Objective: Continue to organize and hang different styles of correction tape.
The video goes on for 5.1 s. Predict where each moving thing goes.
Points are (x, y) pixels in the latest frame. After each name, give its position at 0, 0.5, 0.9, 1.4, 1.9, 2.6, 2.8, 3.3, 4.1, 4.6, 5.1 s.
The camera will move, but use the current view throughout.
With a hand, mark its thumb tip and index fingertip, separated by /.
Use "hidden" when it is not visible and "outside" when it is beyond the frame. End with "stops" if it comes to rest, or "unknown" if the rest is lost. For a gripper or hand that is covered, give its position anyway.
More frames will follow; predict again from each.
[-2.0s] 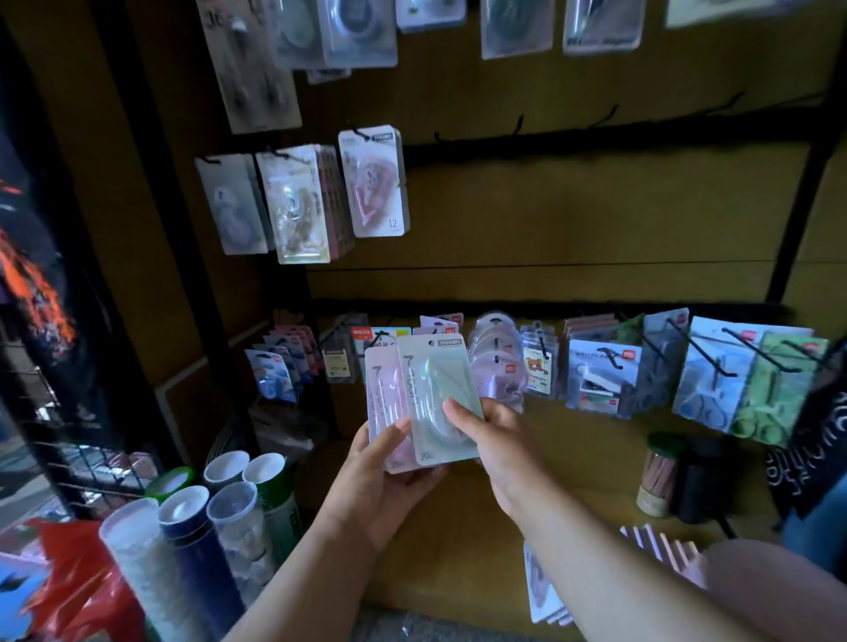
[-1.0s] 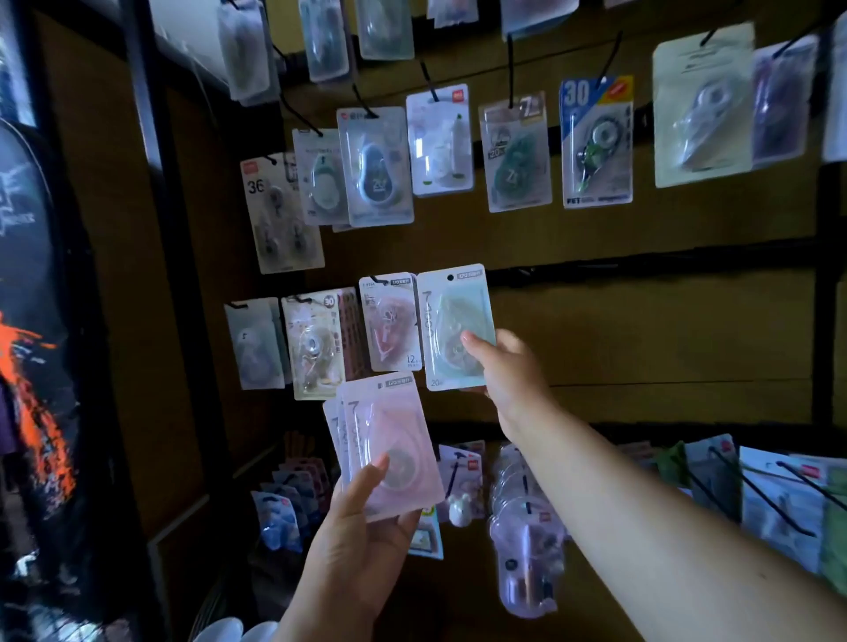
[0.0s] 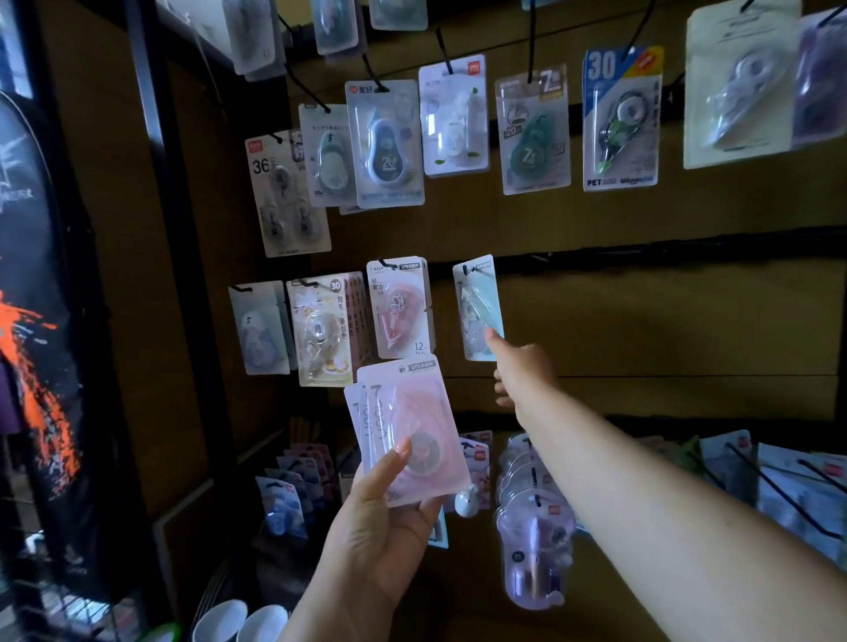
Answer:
pink correction tape on pink card: (414, 430) (463, 423) (491, 352) (478, 323) (480, 311) (499, 281) (499, 281) hidden hidden hidden hidden
lavender correction tape pack: (365, 426) (392, 406) (412, 412) (410, 410) (410, 408) (465, 388) (475, 344) (469, 321) (468, 317) (477, 313) (479, 309)
lavender correction tape pack: (352, 413) (366, 401) (359, 397) (357, 393) (357, 395) (391, 415) (399, 418) (409, 419) (404, 425) (412, 421) (440, 403)
left hand: (421, 448)/(425, 426) (420, 423)/(441, 422) (406, 415)/(422, 415) (401, 408)/(421, 412) (401, 408)/(419, 408) (414, 424)/(429, 422) (408, 426)/(416, 422) (415, 428)/(424, 423) (408, 432)/(417, 429) (420, 431)/(424, 424) (441, 423)/(452, 421)
right hand: (486, 325)/(497, 358) (449, 426)/(455, 434) (478, 360)/(490, 369) (475, 320)/(487, 338) (479, 309)/(499, 326) (460, 378)/(464, 397) (472, 337)/(480, 362) (462, 310)/(469, 332) (464, 302)/(481, 326) (471, 346)/(495, 352) (445, 390)/(470, 417)

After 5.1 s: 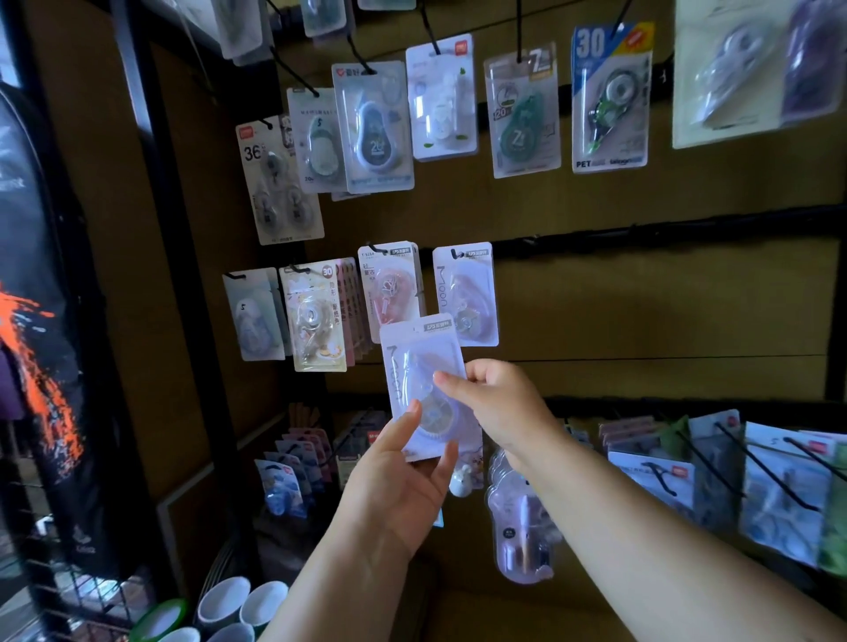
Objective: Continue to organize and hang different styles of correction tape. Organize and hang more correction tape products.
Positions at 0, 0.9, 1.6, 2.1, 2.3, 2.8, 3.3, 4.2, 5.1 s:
lavender correction tape pack: (431, 387) (460, 302) stops
left hand: (429, 403)/(440, 402) (403, 428)/(406, 423) (409, 474)/(409, 465) (456, 575)/(455, 565) (484, 622)/(483, 611) outside outside outside outside
right hand: (433, 372)/(457, 398) (462, 283)/(470, 312) (477, 337)/(487, 362) (525, 489)/(532, 509) (555, 557)/(567, 584) outside outside outside outside

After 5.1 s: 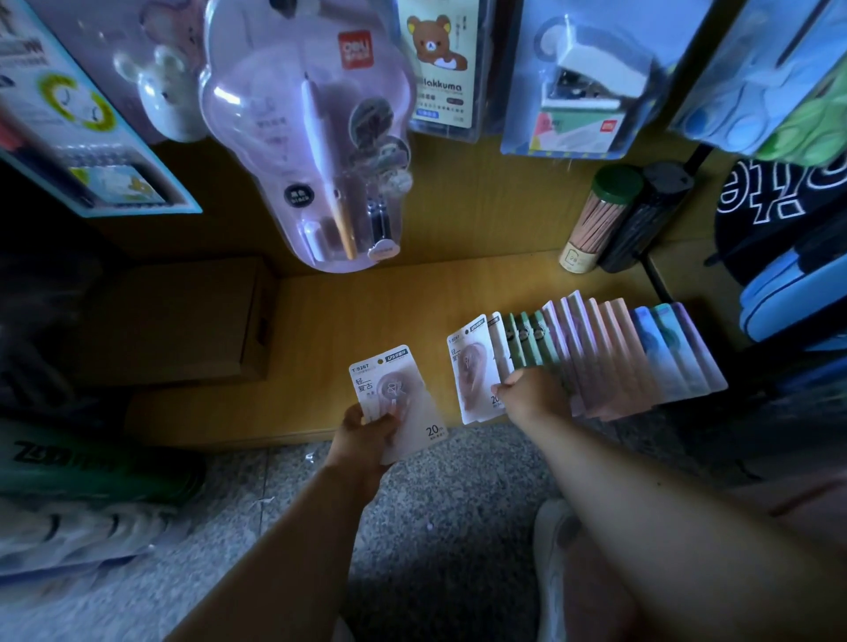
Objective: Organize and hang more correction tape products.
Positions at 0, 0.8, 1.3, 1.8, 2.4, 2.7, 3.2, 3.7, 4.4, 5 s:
pink 20m correction tape on white card: (397, 404) (361, 355) (356, 366) (351, 376) (347, 381) (334, 375) hidden hidden outside hidden
pink 20m correction tape on white card: (476, 369) (412, 369) (410, 389) (400, 395) (396, 398) (388, 390) (331, 384) (309, 386) (238, 247) hidden
beige 20m correction tape on white card: (500, 344) (500, 344) (490, 367) (477, 370) (476, 359) (456, 330) (405, 367) (410, 388) (419, 256) hidden
left hand: (404, 405)/(403, 399) (415, 372)/(403, 367) (413, 394)/(404, 381) (401, 397)/(390, 385) (399, 399)/(384, 391) (394, 395)/(376, 382) (377, 436)/(362, 408) (380, 520)/(350, 431) unknown
right hand: (492, 383)/(500, 392) (454, 388)/(464, 404) (508, 361)/(524, 379) (507, 374)/(527, 386) (495, 371)/(507, 376) (492, 361)/(498, 364) (466, 422)/(472, 428) (425, 485)/(443, 458) (426, 404)/(456, 298) unknown

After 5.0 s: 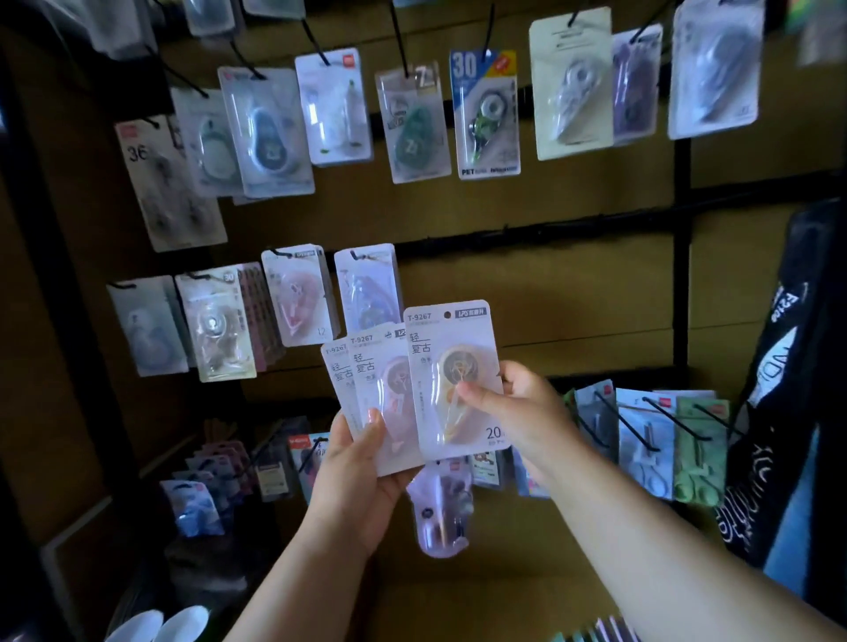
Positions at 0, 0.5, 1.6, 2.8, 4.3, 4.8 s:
pink 20m correction tape on white card: (339, 377) (324, 365) (336, 370) (378, 394) (446, 294) (440, 286)
pink 20m correction tape on white card: (384, 397) (388, 378) (403, 379) (436, 291) hidden hidden
beige 20m correction tape on white card: (457, 380) (438, 294) (433, 286) hidden hidden hidden
left hand: (378, 409)/(387, 383) (365, 393)/(371, 366) (376, 390)/(379, 366) (363, 395)/(370, 379) (387, 390)/(410, 401) (381, 399)/(405, 410)
right hand: (453, 384)/(464, 375) (437, 287)/(446, 294) (429, 382)/(448, 413) (465, 289)/(468, 320) (486, 286)/(482, 312) (478, 281)/(474, 305)

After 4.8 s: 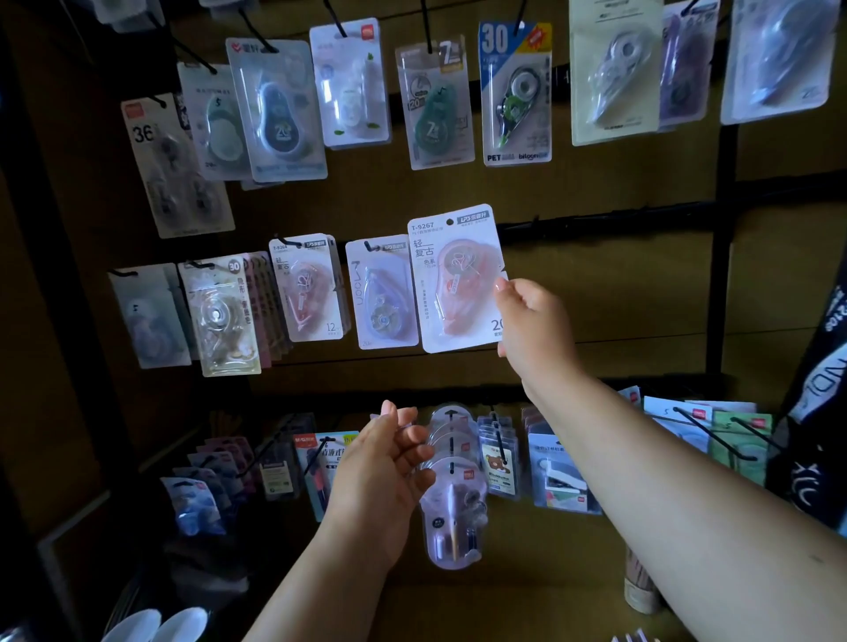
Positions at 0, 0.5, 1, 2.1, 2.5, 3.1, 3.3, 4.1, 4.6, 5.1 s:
left hand: (393, 403)/(419, 416) (395, 406)/(420, 422) (393, 408)/(415, 422) (452, 576)/(458, 578) outside outside outside outside outside outside
right hand: (504, 276)/(498, 301) (496, 275)/(491, 303) (497, 279)/(494, 315) (517, 486)/(521, 516) (573, 608)/outside outside outside outside outside outside

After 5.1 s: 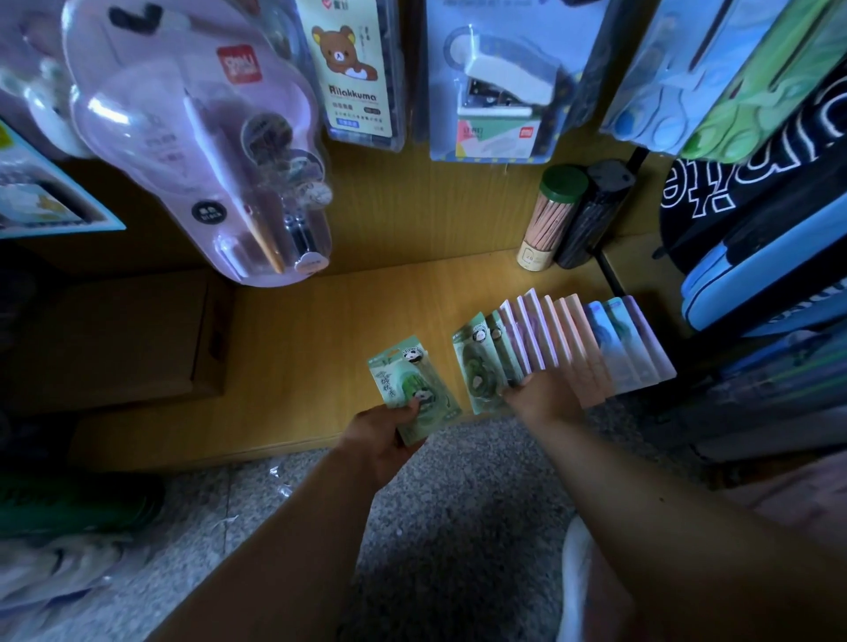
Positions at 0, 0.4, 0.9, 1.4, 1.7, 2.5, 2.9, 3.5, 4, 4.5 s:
green panda correction tape pack: (413, 389) (391, 393) (356, 366) (356, 359) hidden hidden hidden (356, 348) (391, 344) (373, 299)
green panda correction tape pack: (480, 365) (473, 350) (399, 362) (399, 373) (404, 378) (401, 383) (388, 386) (378, 346) (404, 327) (396, 280)
green panda correction tape pack: (504, 347) (504, 347) (504, 347) (496, 363) (495, 362) (488, 365) (469, 339) (438, 376) (511, 421) (590, 456)
left hand: (424, 408)/(428, 403) (396, 401)/(402, 395) (367, 371)/(402, 366) (401, 371)/(411, 364) (408, 376)/(420, 368) (401, 381)/(416, 373) (393, 386)/(397, 385) (411, 373)/(419, 357) (472, 393)/(472, 362) (461, 403)/(490, 345)
right hand: (497, 384)/(512, 397) (490, 371)/(493, 376) (441, 389)/(446, 390) (518, 358)/(520, 368) (520, 370)/(524, 383) (514, 386)/(517, 392) (498, 356)/(495, 363) (488, 380)/(488, 395) (485, 383)/(489, 375) (533, 386)/(524, 364)

